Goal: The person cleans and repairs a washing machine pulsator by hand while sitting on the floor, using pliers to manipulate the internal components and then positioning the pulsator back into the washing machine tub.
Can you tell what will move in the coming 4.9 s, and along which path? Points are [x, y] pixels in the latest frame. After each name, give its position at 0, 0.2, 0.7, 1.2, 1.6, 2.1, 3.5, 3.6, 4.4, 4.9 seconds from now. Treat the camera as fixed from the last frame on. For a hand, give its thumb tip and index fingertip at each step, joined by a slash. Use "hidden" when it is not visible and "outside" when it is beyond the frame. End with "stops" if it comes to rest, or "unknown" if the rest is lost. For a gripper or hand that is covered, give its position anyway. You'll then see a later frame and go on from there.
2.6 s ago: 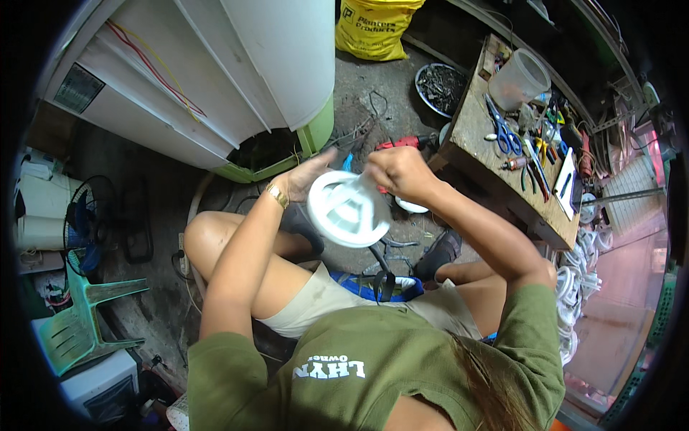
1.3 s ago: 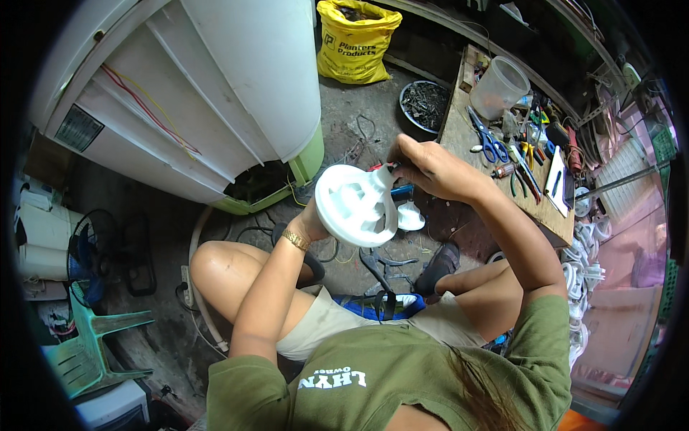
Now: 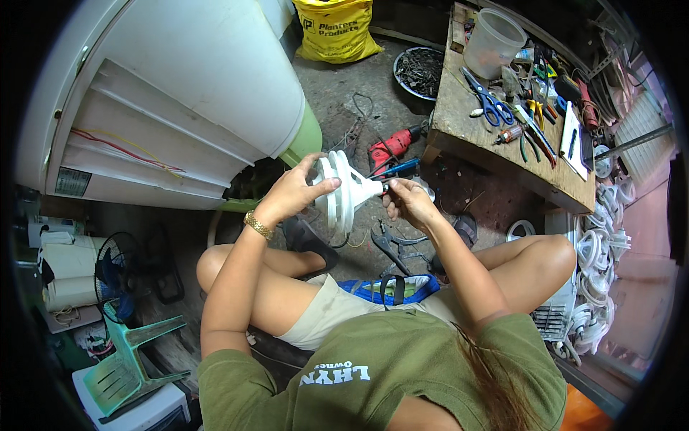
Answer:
white spoked pulley wheel: [347, 194] [345, 194] [351, 191] [348, 198] [411, 183] [600, 146] [623, 169] [619, 161] [427, 132] [380, 138]
worn white gearbox with metal shaft: [325, 189] [323, 189] [332, 181] [332, 190] [333, 185] [545, 108] [557, 143] stops
clean white gearbox with metal shaft: [425, 191] [425, 191] [425, 191] [425, 191] hidden hidden [418, 203] [430, 210] [361, 129] [339, 131]
left hand: [336, 183]/[322, 159] [340, 188]/[324, 158] [354, 197]/[334, 152] [352, 203]/[332, 160] [326, 180]/[319, 149] [548, 107]/[514, 83] [413, 210]/[412, 205] [418, 218]/[420, 210] [371, 141]/[345, 109] [351, 145]/[331, 115]
right hand: [388, 190]/[382, 187] [389, 186]/[382, 184] [386, 196]/[382, 187] [380, 187]/[366, 199] [447, 171]/[437, 180] [614, 172]/[605, 174] [619, 180]/[612, 182] [611, 170]/[603, 175] [465, 122]/[449, 125] [427, 124]/[416, 127]

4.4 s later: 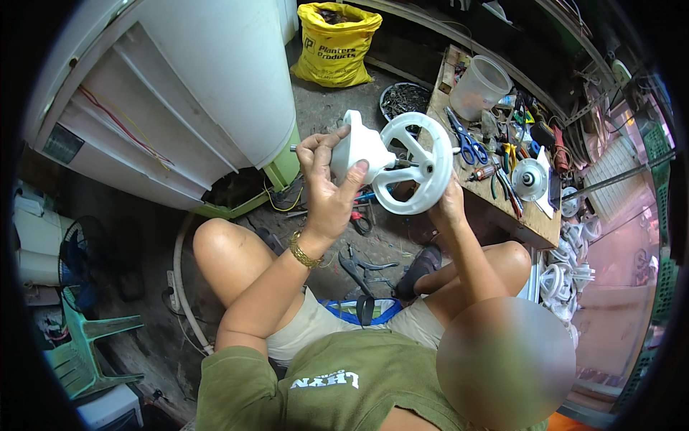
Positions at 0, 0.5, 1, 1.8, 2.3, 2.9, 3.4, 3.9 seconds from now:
white spoked pulley wheel: [412, 164] [371, 163] [377, 158] [347, 182] [359, 207] [354, 193] [352, 203] [351, 202]
clean white gearbox with metal shaft: [360, 152] [340, 152] [350, 153] [335, 181] [346, 200] [348, 203] [343, 208] [341, 206]
small metal nut: hidden hidden hidden [415, 188] hidden hidden [400, 176] [389, 182]
left hand: [367, 164]/[346, 131] [347, 165]/[331, 135] [360, 184]/[346, 135] [325, 178]/[342, 168] [339, 198]/[357, 191] [323, 192]/[347, 180] [331, 198]/[345, 187] [332, 198]/[343, 187]
right hand: [448, 158]/[432, 159] [414, 156]/[403, 158] [414, 163]/[405, 169] [419, 178]/[414, 169] [388, 171]/[379, 159] [409, 183]/[404, 174] [405, 178]/[399, 168] [392, 184]/[388, 176]

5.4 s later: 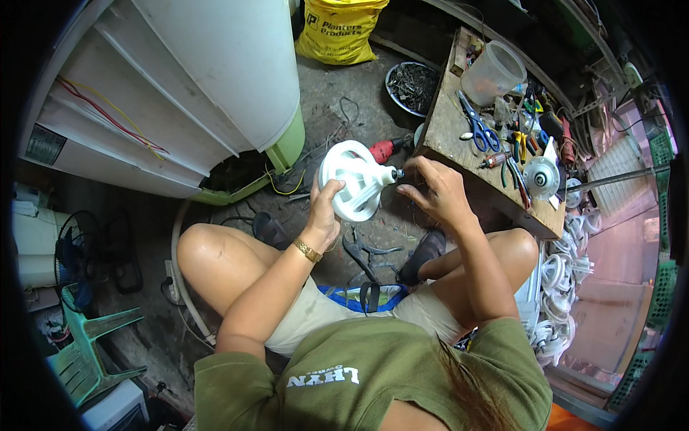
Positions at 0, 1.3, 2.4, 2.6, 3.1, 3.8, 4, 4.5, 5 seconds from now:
white spoked pulley wheel: [353, 181] [316, 174] [335, 189] [333, 190] [330, 175] [375, 196] [376, 184] [372, 223] [385, 201]
clean white gearbox with metal shaft: [340, 181] [308, 180] [326, 196] [325, 198] [318, 183] [370, 206] [367, 192] [365, 226] [380, 207]
dark locking pliers: [362, 255] [385, 233] [389, 178] [381, 182] [387, 169] [415, 199] [437, 195] [421, 240] [438, 192]
small metal nut: [399, 172] [336, 145] [357, 167] [356, 169] [364, 174] [377, 181] [390, 178] [376, 232] hidden
left hand: [340, 183]/[338, 162] [292, 173]/[305, 160] [305, 183]/[329, 169] [304, 183]/[329, 169] [304, 185]/[325, 165] [344, 175]/[358, 175] [305, 180]/[348, 168] [340, 162]/[367, 178] [363, 176]/[374, 173]
right hand: [402, 188]/[412, 177] [389, 245]/[382, 247] [428, 205]/[407, 155] [420, 207]/[398, 160] [417, 198]/[411, 155] [460, 192]/[438, 151] [474, 194]/[454, 151] [469, 209]/[440, 178] [469, 197]/[454, 160]

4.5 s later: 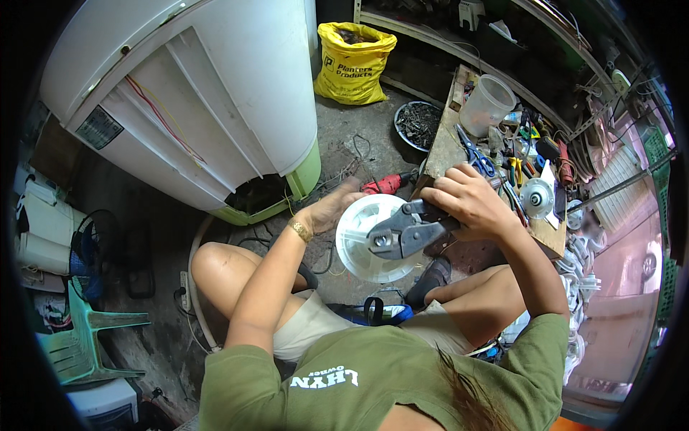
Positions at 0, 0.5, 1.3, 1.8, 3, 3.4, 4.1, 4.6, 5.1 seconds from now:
white spoked pulley wheel: [378, 237] [390, 218] [395, 205] [385, 201] [372, 225] [372, 225] [370, 223] [354, 229] [337, 245]
clean white gearbox with metal shaft: [371, 239] [385, 224] [389, 210] [378, 207] [366, 229] [366, 229] [365, 228] [348, 233] [332, 250]
dark locking pliers: [408, 231] [426, 199] [437, 189] [426, 198] [407, 216] [407, 216] [414, 211] [385, 211] [365, 233]
small metal nut: [380, 241] hidden hidden [402, 197] [384, 218] [384, 218] hidden hidden hidden
left hand: [351, 182]/[375, 200] [371, 195]/[381, 195] [370, 195]/[377, 191] [353, 202]/[367, 193] [339, 188]/[359, 190] [352, 187]/[366, 188] [350, 207]/[350, 198] [334, 215]/[329, 216] [328, 218]/[335, 223]
right hand: [459, 219]/[430, 191] [462, 212]/[445, 178] [462, 211]/[454, 183] [460, 212]/[450, 183] [441, 221]/[427, 192] [443, 222]/[428, 193] [434, 228]/[428, 201] [406, 229]/[403, 210] [385, 245]/[381, 225]

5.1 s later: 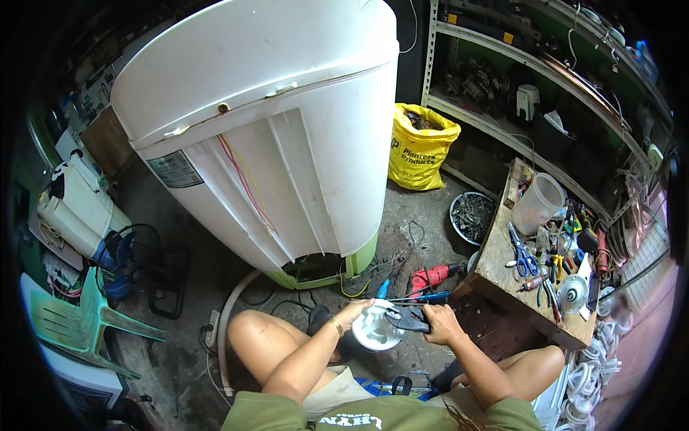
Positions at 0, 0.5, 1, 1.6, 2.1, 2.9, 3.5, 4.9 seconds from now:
white spoked pulley wheel: [378, 325] [363, 326] [370, 326] [372, 328] [372, 328] [363, 324] [356, 328] [352, 314]
clean white gearbox with metal shaft: [372, 329] [357, 326] [358, 316] [363, 315] [362, 316] [353, 313] [348, 324] [348, 315]
dark locking pliers: [408, 319] [395, 320] [393, 342] [388, 352] [388, 349] [384, 336] [375, 347] [376, 318]
left hand: [374, 299]/[380, 304] [359, 301]/[359, 305] [363, 311]/[355, 305] [366, 319]/[368, 319] [367, 321]/[367, 320] [359, 310]/[349, 305] [351, 316]/[345, 310] [354, 314]/[334, 304]
right hand: [425, 332]/[425, 314] [408, 339]/[410, 317] [389, 353]/[398, 340] [382, 368]/[386, 364] [378, 365]/[382, 362] [383, 348]/[388, 340] [365, 360]/[372, 355] [386, 333]/[390, 317]

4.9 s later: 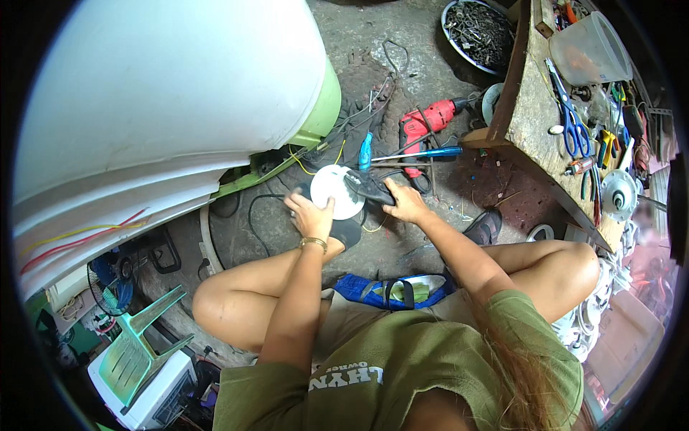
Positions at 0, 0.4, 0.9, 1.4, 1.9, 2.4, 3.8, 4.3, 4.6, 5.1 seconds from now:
white spoked pulley wheel: [337, 192] [350, 192] [354, 197] [342, 188] [342, 188] [344, 193] [357, 178] [363, 183] [370, 182] [350, 201]
clean white gearbox with metal shaft: [332, 197] hidden hidden hidden hidden hidden hidden hidden hidden [342, 226]
dark locking pliers: [369, 189] [381, 200] [383, 215] [364, 194] [367, 200] [347, 215] [371, 173] [390, 192] [394, 180] [388, 186]
left hand: [338, 196]/[309, 188] [363, 197]/[358, 178] [363, 201]/[366, 185] [369, 212]/[362, 211] [366, 220]/[366, 219] [332, 196]/[340, 196] [360, 178]/[350, 168] [357, 187]/[351, 172] [363, 180]/[351, 164] [392, 177]/[387, 175]
right hand: [386, 207]/[388, 183] [390, 210]/[395, 200] [384, 231]/[391, 221] [374, 209]/[374, 204] [366, 231]/[377, 205] [352, 232]/[335, 202] [355, 168]/[361, 165] [367, 154]/[371, 162] [374, 130]/[375, 142] [372, 130]/[379, 149]

